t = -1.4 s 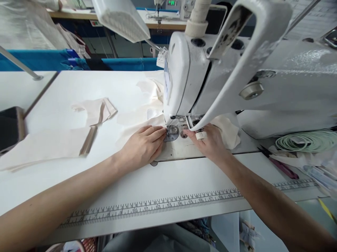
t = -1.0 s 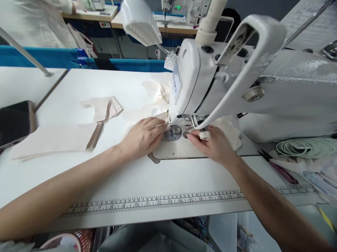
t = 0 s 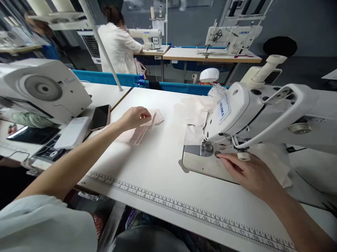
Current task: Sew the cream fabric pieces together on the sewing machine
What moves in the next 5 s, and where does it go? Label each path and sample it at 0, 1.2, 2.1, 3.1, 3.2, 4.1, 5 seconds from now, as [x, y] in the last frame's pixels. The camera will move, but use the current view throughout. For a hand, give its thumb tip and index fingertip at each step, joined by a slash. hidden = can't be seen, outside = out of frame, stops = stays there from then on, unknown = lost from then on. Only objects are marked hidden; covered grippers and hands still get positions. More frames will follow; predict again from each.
sheer cream fabric piece: [147, 119] [195, 182] [193, 164] [197, 165] stops
pale pinkish cream fabric panel: [126, 135] [126, 135] [126, 135] [128, 137] [128, 137] [147, 170] [153, 184]
left hand: [149, 117]/[148, 118] [185, 186]/[194, 175] [188, 177]/[193, 162] [132, 136]/[132, 140] [131, 135]/[131, 139] [164, 207]/[170, 179] [153, 212]/[166, 213]
right hand: [225, 162]/[219, 159] [220, 166]/[211, 163] [200, 174]/[203, 159] [210, 171]/[204, 164] [210, 171]/[204, 164] [212, 176]/[204, 168] [204, 234]/[190, 232]

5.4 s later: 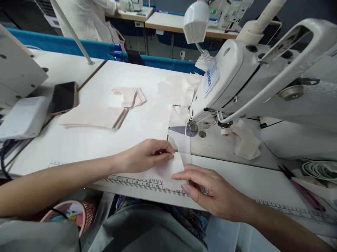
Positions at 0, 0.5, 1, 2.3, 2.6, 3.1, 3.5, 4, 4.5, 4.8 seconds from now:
pale pinkish cream fabric panel: [157, 166] [168, 145] [169, 143] [166, 144] [164, 143] [164, 141] [165, 141] [164, 141] [163, 139] [159, 136]
left hand: [175, 156]/[175, 161] [182, 135]/[180, 139] [184, 133]/[182, 135] [184, 134]/[182, 135] [164, 132]/[162, 127] [175, 158]/[178, 156] [175, 157]/[179, 158] [176, 157]/[177, 160] [180, 162]/[188, 158] [199, 175]/[214, 172]
right hand: [184, 186]/[171, 180] [190, 162]/[180, 161] [188, 160]/[177, 158] [193, 148]/[188, 139] [193, 148]/[187, 139] [196, 148]/[188, 139] [196, 148]/[188, 139] [196, 148]/[188, 139] [197, 149]/[190, 140] [250, 141]/[246, 141]

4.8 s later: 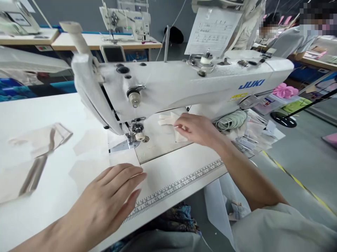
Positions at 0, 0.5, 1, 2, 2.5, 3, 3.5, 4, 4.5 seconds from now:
left hand: [136, 188]/[149, 175] [175, 138]/[178, 137] [175, 133]/[177, 131] [177, 133]/[177, 126] [177, 134]/[177, 126] [176, 135]/[177, 125] [176, 135]/[176, 125] [175, 135]/[177, 126] [185, 136]/[184, 129]
right hand: [175, 130]/[174, 131] [187, 128]/[186, 131] [190, 126]/[186, 127] [188, 124]/[186, 121] [181, 121]/[182, 121] [185, 122]/[184, 116] [176, 117]/[177, 116] [180, 115]/[179, 116] [184, 128]/[185, 129]

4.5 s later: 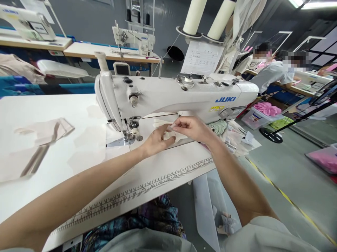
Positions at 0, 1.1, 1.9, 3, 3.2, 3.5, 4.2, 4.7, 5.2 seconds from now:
sheer cream fabric piece: [172, 131] [173, 132] [173, 133] [169, 128] [175, 136] [145, 194] [110, 197] [112, 181] [115, 159]
right hand: [172, 128]/[174, 130] [178, 132]/[180, 126] [178, 133]/[176, 136] [173, 137]/[168, 136] [172, 140]/[167, 137] [172, 135]/[168, 133] [115, 184]/[104, 171] [115, 176]/[97, 171] [121, 169]/[118, 172]

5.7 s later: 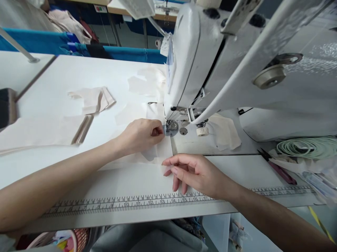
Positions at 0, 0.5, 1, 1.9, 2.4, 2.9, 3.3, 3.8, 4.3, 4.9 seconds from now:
pale pinkish cream fabric panel: [143, 149] [143, 149] [143, 149] [142, 147] [140, 147] [142, 140] [142, 137] [142, 137] [141, 134] [141, 132]
sheer cream fabric piece: [160, 148] [160, 149] [162, 151] [162, 154] [164, 153] [164, 145] [165, 143] [164, 142] stops
left hand: [162, 134]/[160, 137] [162, 135]/[160, 136] [163, 134]/[160, 136] [163, 141]/[164, 136] [164, 160]/[164, 146] [163, 150]/[164, 135] [163, 148]/[164, 135] [163, 148]/[164, 136] [162, 146]/[165, 134] [164, 147]/[166, 134]
right hand: [169, 167]/[162, 167] [170, 168]/[163, 169] [175, 156]/[170, 144] [172, 158]/[169, 146] [172, 158]/[170, 144] [172, 146]/[168, 134] [172, 145]/[169, 133] [171, 145]/[168, 133] [175, 139]/[174, 131] [183, 130]/[187, 134]

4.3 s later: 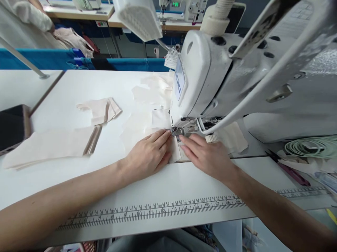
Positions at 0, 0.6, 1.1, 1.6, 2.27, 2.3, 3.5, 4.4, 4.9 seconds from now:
sheer cream fabric piece: [172, 147] [171, 147] [168, 144] stops
left hand: [170, 153]/[172, 140] [172, 154]/[173, 140] [168, 163]/[170, 163] [172, 161]/[173, 160] [174, 161]/[176, 159] [174, 161]/[177, 159] [174, 162]/[178, 162] [176, 164]/[180, 163] [177, 164]/[178, 163]
right hand: [183, 145]/[181, 137] [190, 136]/[193, 139] [186, 161]/[183, 158] [188, 163]/[184, 162] [189, 169]/[183, 162] [189, 169]/[183, 163] [191, 170]/[183, 165] [195, 165]/[186, 161] [191, 167]/[182, 161]

